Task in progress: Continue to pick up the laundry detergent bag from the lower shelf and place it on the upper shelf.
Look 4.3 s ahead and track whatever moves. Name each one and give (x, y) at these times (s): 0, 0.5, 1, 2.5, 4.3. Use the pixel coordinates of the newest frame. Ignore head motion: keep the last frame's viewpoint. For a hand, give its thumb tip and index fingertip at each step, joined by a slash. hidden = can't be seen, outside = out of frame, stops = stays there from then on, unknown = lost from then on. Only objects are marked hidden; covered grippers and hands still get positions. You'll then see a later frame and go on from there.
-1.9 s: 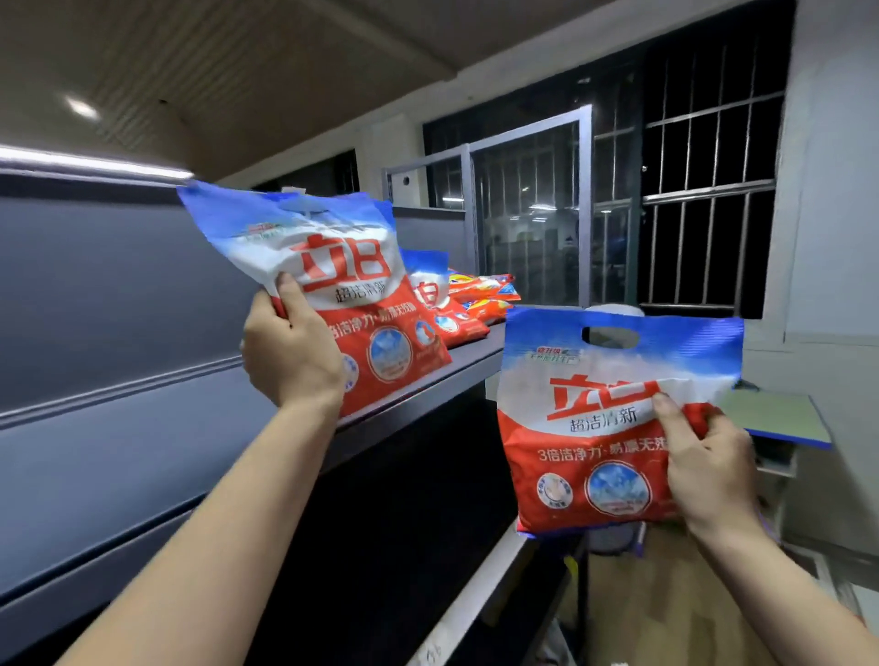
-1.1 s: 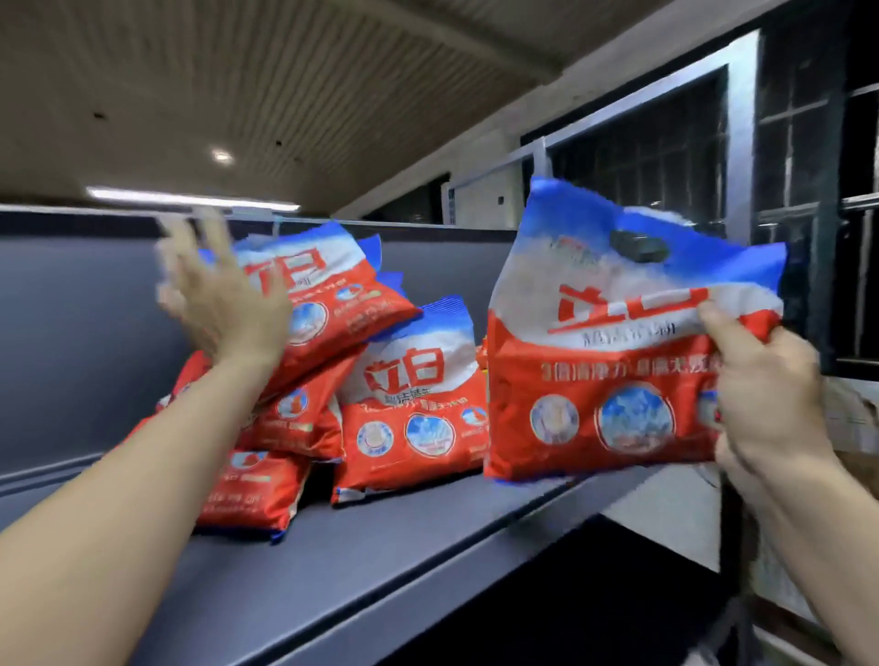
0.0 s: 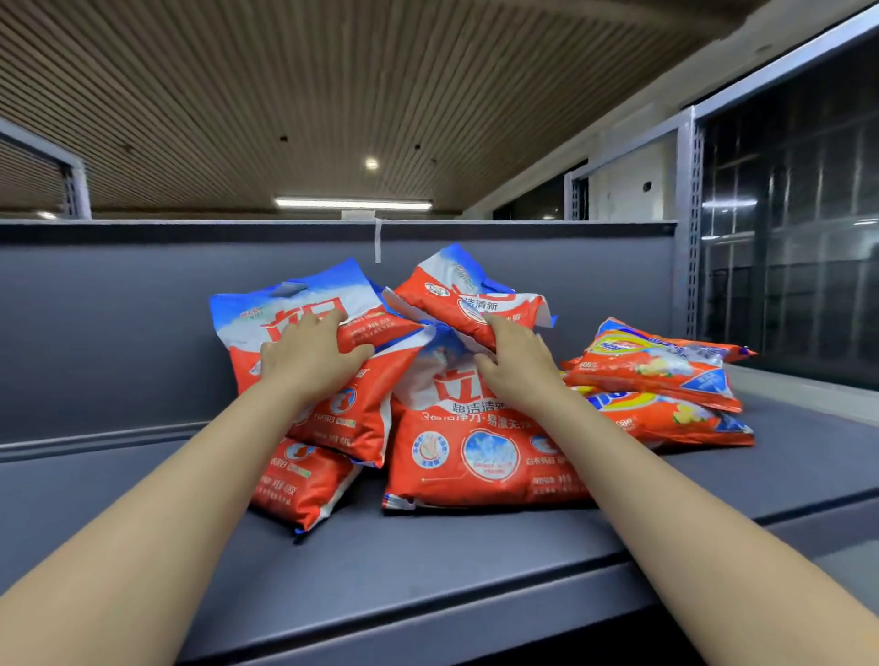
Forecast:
left hand: (370, 343)/(341, 312) (330, 386)/(319, 390) (10, 568)/(16, 561) unknown
right hand: (481, 352)/(485, 315) (450, 408)/(453, 360) (240, 614)/(267, 523) unknown

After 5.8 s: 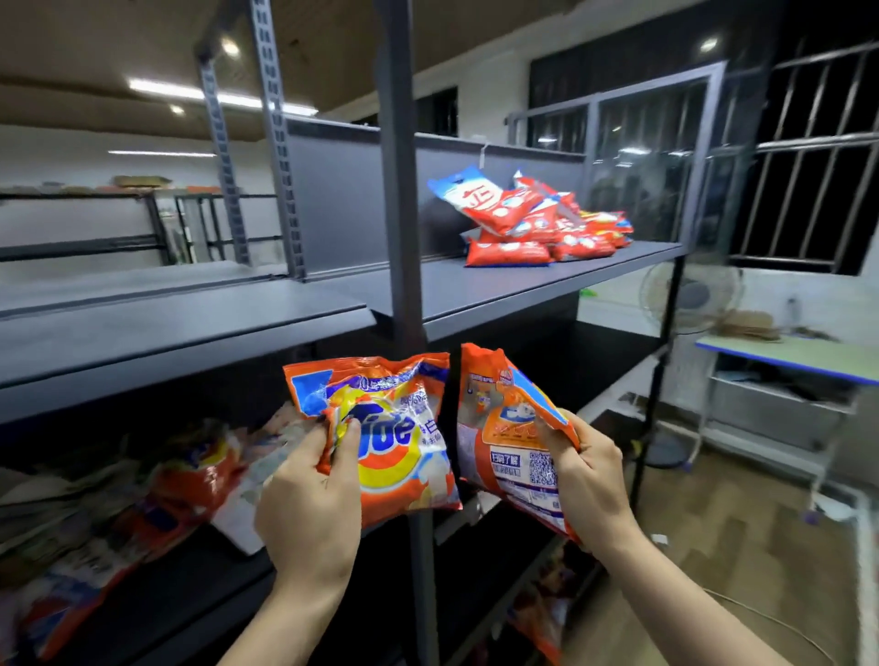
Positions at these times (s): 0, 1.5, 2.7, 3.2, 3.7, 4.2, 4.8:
small orange Tide detergent bag: (385, 433) (640, 202) (599, 220) (595, 229) stops
small orange Tide detergent bag: (515, 439) (754, 253) (662, 182) (585, 211) stops
left hand: (347, 420)/(362, 441) (639, 190)/(635, 195) (626, 217)/(600, 214) (617, 221)/(590, 214) (612, 218)/(598, 221) (630, 234)/(615, 238) (619, 293)/(604, 303)
right hand: (538, 415)/(522, 420) (767, 245)/(761, 243) (675, 187)/(669, 179) (606, 217)/(593, 206) (628, 219)/(619, 211) (655, 240)/(643, 233) (653, 294)/(628, 292)

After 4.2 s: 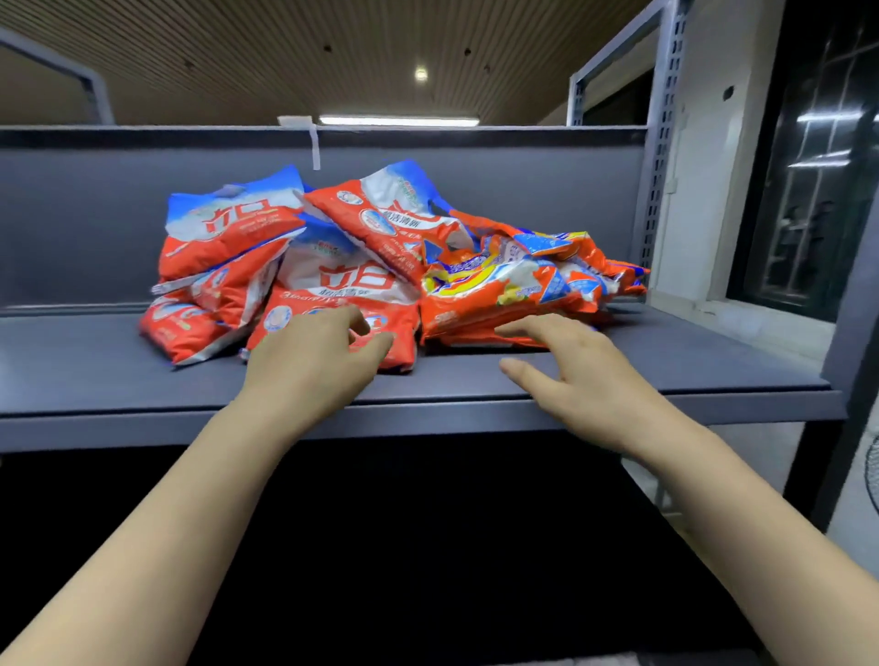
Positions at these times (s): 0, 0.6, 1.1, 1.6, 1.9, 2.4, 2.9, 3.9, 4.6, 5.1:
left hand: (388, 326)/(370, 329) outside outside outside outside outside outside outside outside outside
right hand: (503, 359)/(496, 327) (60, 568)/(106, 509) outside outside outside outside outside outside outside outside

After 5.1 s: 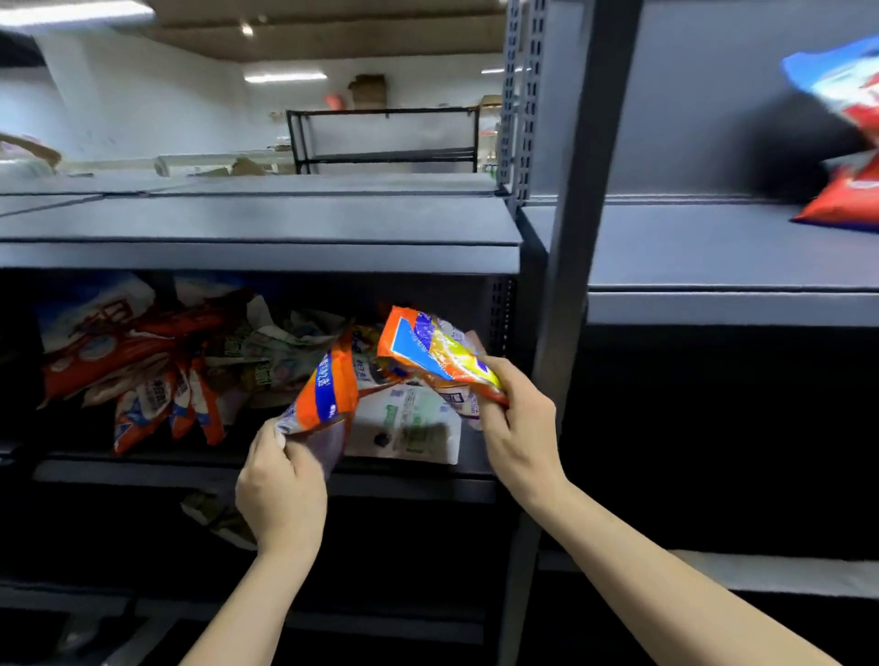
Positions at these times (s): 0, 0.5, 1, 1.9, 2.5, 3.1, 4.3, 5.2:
small orange Tide detergent bag: (323, 398) (405, 432) (736, 447) outside outside outside outside outside
small orange Tide detergent bag: (439, 360) (578, 426) outside outside outside outside outside outside
left hand: (281, 448)/(291, 428) (337, 452)/(350, 447) (670, 415)/(666, 431) outside outside outside outside outside
right hand: (484, 390)/(468, 358) (635, 458)/(620, 445) outside unknown

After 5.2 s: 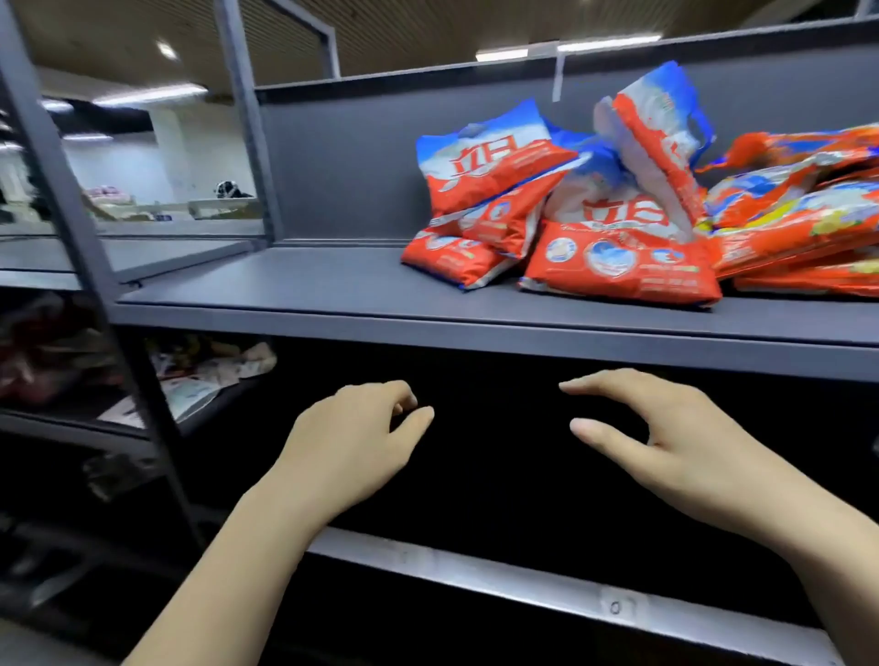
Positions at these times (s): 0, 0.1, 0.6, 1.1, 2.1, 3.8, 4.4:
red, white and blue Liby detergent bag: hidden hidden (18, 326) (18, 326) (18, 326) (3, 325) outside
red, white and blue Liby detergent bag: hidden hidden hidden (81, 307) (81, 307) (73, 309) (46, 302)
left hand: (433, 404)/(420, 408) (364, 420)/(353, 427) (105, 471)/(103, 485) (15, 448)/(13, 463) outside outside outside
right hand: (576, 424)/(552, 386) (497, 446)/(485, 407) (234, 485)/(242, 452) (121, 457)/(127, 438) outside (58, 312)/(91, 315) (43, 290)/(50, 299)

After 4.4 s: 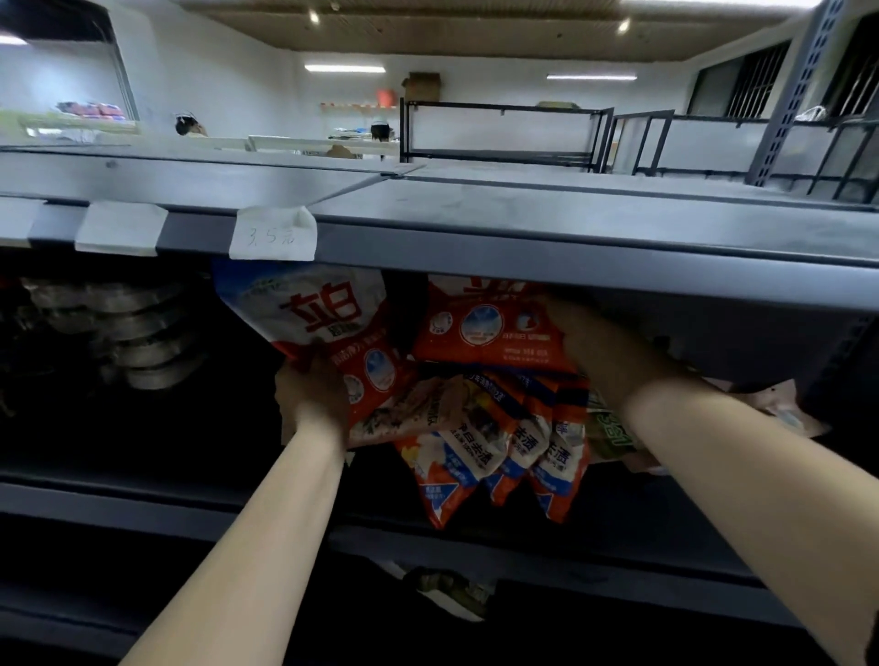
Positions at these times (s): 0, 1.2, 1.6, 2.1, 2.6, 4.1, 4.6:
red, white and blue Liby detergent bag: (330, 336) (671, 581) outside hidden outside outside outside
red, white and blue Liby detergent bag: (492, 313) hidden hidden hidden hidden outside outside
left hand: (310, 340)/(314, 353) (548, 541)/(568, 644) outside unknown

